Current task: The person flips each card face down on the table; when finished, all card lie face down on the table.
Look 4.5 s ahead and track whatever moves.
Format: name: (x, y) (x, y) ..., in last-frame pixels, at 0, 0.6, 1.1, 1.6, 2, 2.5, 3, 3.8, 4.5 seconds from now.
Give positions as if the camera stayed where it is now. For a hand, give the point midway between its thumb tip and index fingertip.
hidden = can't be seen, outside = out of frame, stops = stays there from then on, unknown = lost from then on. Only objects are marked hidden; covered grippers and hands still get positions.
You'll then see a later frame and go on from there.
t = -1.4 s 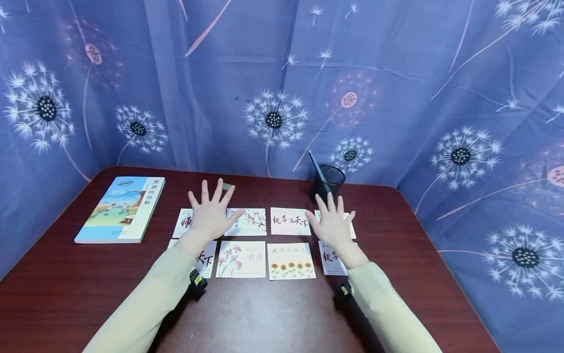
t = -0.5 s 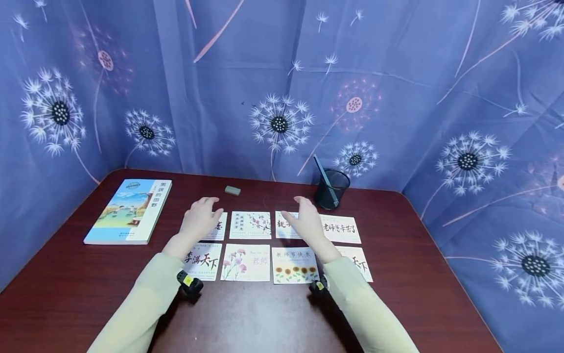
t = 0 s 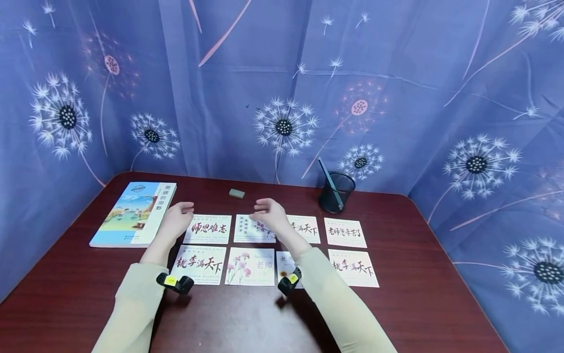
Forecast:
white card with red calligraphy 师恩难忘: (208, 228) (208, 228) (208, 228) (208, 228) (206, 228) (206, 226) (204, 221) (201, 209) (204, 217)
left hand: (194, 208) (183, 216) (182, 217) (182, 218) (183, 217) (189, 219) (189, 212) (201, 198) (205, 203)
right hand: (256, 210) (232, 224) (229, 229) (229, 229) (229, 229) (229, 228) (218, 221) (205, 203) (218, 211)

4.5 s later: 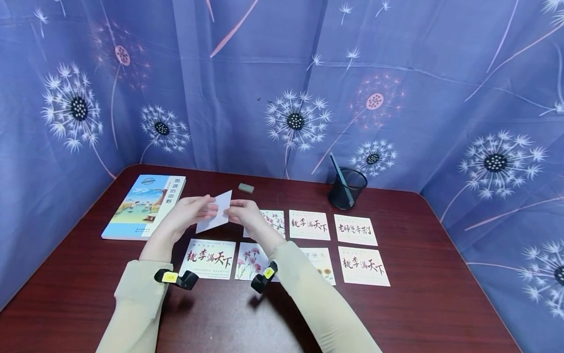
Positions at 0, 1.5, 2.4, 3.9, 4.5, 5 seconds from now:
left hand: (216, 198) (221, 212) (241, 212) (244, 214) (254, 214) (254, 206)
right hand: (228, 207) (250, 213) (290, 218) (288, 222) (288, 222) (266, 209)

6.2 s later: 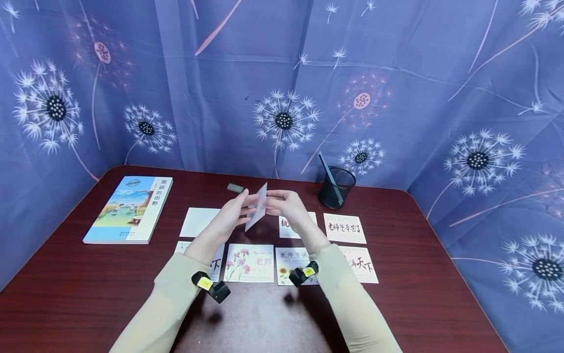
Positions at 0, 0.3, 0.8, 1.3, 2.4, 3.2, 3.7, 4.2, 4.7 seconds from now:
card with plum blossom branches: (257, 207) (258, 212) (257, 221) (256, 224) stops
left hand: (256, 193) (255, 198) (252, 206) (250, 212) (271, 211) (281, 211) stops
right hand: (267, 197) (277, 205) (279, 217) (280, 220) (307, 216) (323, 220) stops

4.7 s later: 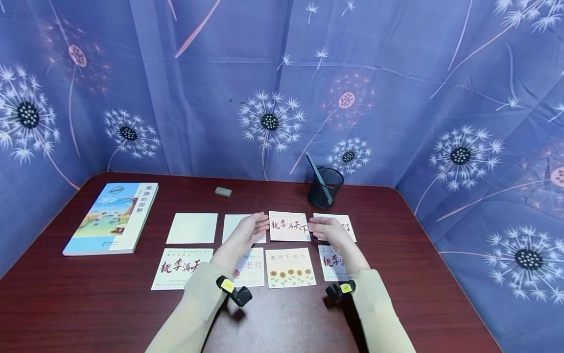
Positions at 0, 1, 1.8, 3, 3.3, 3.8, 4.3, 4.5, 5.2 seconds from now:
left hand: (267, 216) (271, 218) (278, 207) (285, 219) (283, 221) (282, 221) (290, 219) (301, 216) (317, 215)
right hand: (312, 223) (307, 221) (285, 205) (314, 217) (313, 220) (317, 221) (335, 219) (349, 220) (360, 225)

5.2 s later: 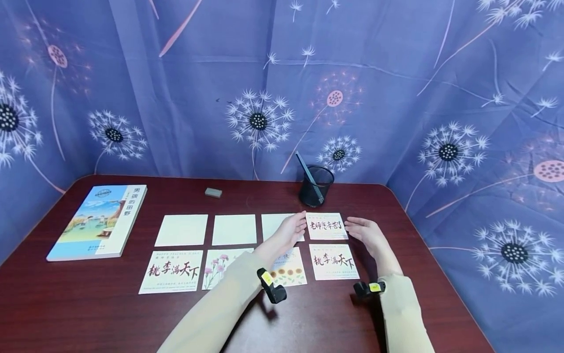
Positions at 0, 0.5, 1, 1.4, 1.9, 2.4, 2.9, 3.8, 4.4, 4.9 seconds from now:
card with red calligraphy 老师您辛苦了: (326, 226) (326, 226) (325, 224) (324, 225) (322, 223) (325, 220) (327, 213) (330, 218) (328, 225) (328, 226)
left hand: (308, 214) (308, 215) (309, 216) (312, 218) (311, 216) (316, 213) (323, 207) (319, 209) (312, 219) unknown
right hand: (351, 223) (350, 223) (348, 224) (347, 224) (331, 220) (325, 212) (329, 206) (349, 210) (349, 221) (350, 222)

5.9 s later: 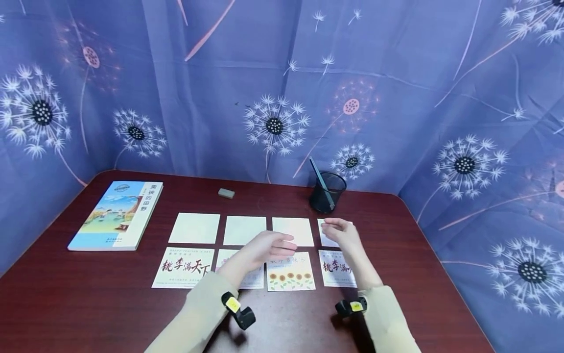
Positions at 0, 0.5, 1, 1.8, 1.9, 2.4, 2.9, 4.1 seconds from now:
left hand: (292, 238) (231, 229) (171, 229) (157, 237) (157, 237) (158, 237) (162, 236) (174, 240)
right hand: (328, 224) (259, 237) (217, 256) (207, 265) (207, 265) (208, 264) (207, 264) (181, 263)

